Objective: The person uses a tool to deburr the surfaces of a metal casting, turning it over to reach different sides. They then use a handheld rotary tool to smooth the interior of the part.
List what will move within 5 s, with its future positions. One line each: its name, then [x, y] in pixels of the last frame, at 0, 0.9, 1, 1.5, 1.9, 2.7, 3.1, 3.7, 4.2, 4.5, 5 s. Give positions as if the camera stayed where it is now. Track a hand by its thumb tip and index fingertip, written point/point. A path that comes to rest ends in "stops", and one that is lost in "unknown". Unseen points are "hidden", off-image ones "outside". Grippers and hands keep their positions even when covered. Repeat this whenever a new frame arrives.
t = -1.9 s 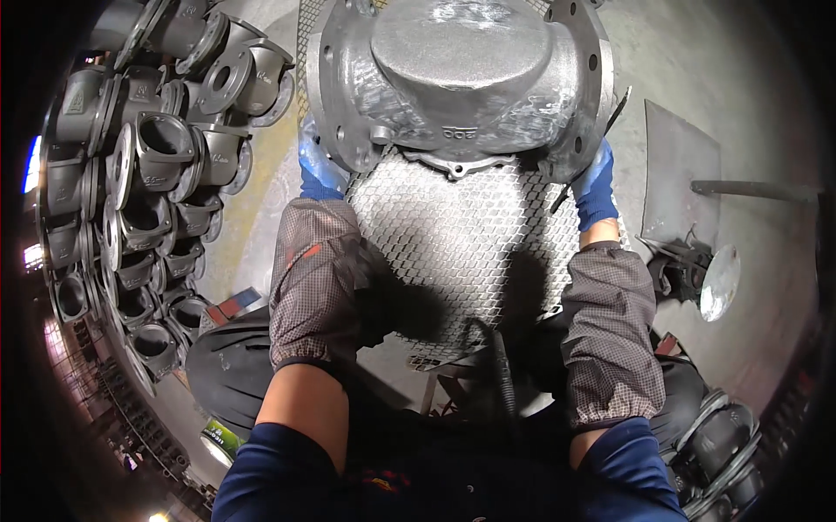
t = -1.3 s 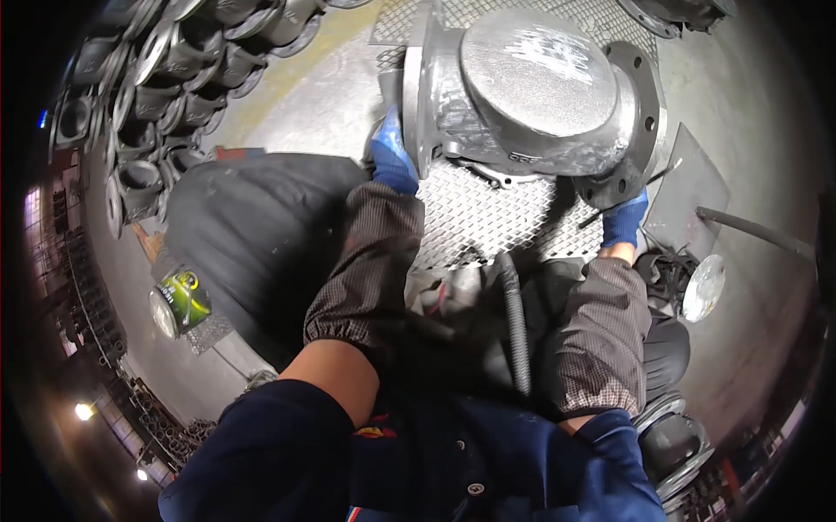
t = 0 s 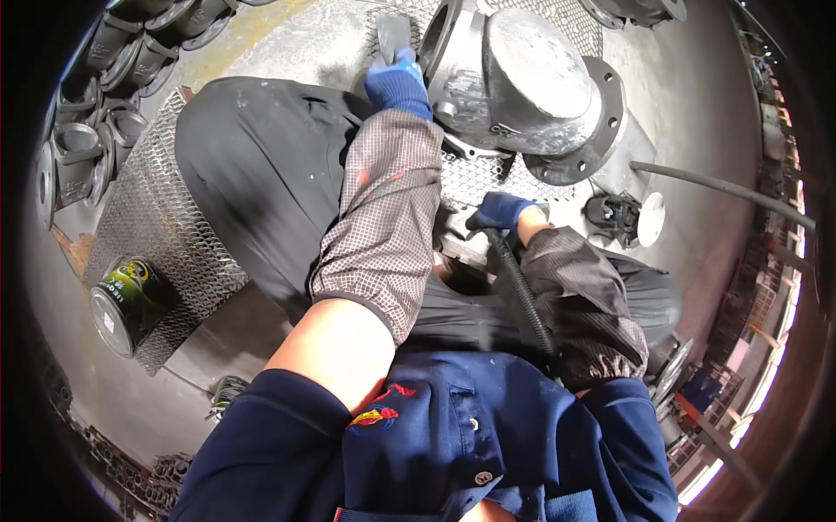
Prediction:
handheld rotary grinder with ribbed hose: [491, 232] [594, 132] [590, 140] [542, 160] [524, 154] [524, 137] [540, 168] [656, 234] hidden hidden hidden
thin dark metal rod tool: hidden [677, 186] [670, 187] [601, 161] [560, 149] [550, 125] hidden hidden hidden hidden hidden
left hand: [410, 62]/[412, 54] [559, 166]/[543, 162] [557, 155]/[544, 158] [555, 136]/[552, 151] [528, 138]/[541, 155] [525, 120]/[533, 132] [555, 135]/[554, 149] [526, 245]/[523, 243] [591, 209]/[580, 217] [572, 251]/[560, 244] [512, 232]/[504, 222]
right hand: [482, 234]/[492, 231] [637, 189]/[615, 158] [629, 195]/[607, 164] [540, 179]/[537, 171] [542, 174]/[525, 163] [538, 149]/[529, 154] [553, 186]/[559, 180] [667, 209]/[656, 204] [680, 271]/[667, 265] [544, 294]/[534, 299] [495, 298]/[512, 301]

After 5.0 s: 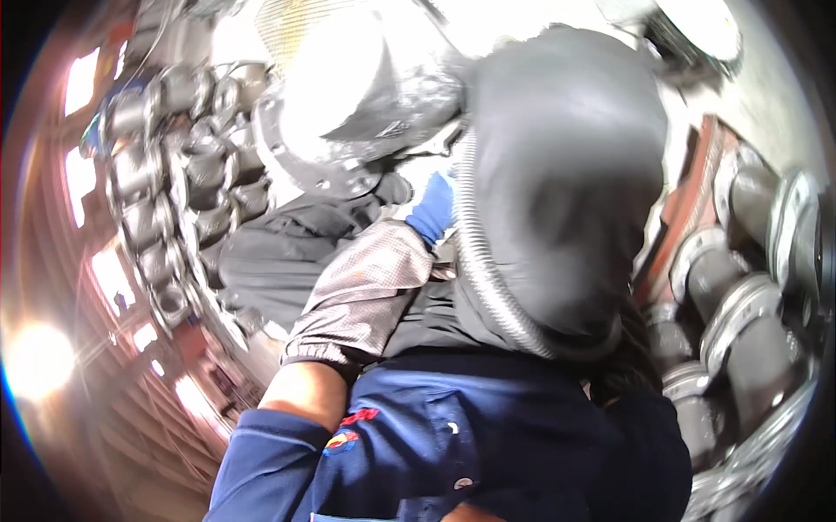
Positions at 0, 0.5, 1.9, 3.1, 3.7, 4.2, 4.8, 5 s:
large flanged metal valve casting: [353, 98] [353, 98] [348, 96] [314, 54] [320, 33] [318, 34] [321, 37] [322, 43]
flat metal scraper blade: hidden hidden [284, 160] hidden [289, 22] [298, 7] [298, 5] outside
left hand: [490, 185]/[489, 177] [419, 181]/[425, 146] [287, 178]/[296, 158] [231, 84]/[232, 86] [287, 32]/[284, 35] [296, 35]/[295, 25] [299, 16]/[295, 14] [334, 4]/outside

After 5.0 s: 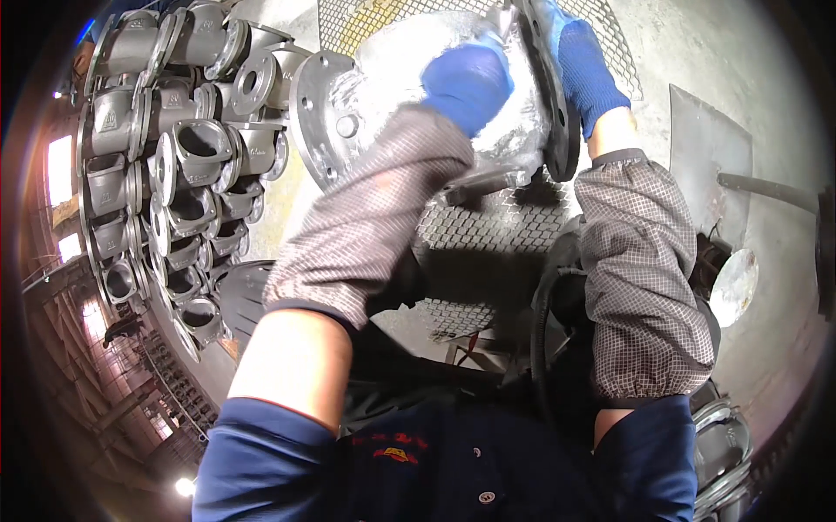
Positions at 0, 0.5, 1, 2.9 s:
large flanged metal valve casting: [431, 107] [428, 115] [445, 113] [476, 100]
flat metal scraper blade: [500, 26] [422, 108] [353, 200] [334, 173]
left hand: [485, 84]/[479, 66] [327, 78]/[327, 74] [334, 229]/[341, 204] [344, 192]/[338, 176]
right hand: [533, 26]/[542, 17] outside/[547, 10] [549, 1]/[558, 9] [587, 118]/[582, 106]

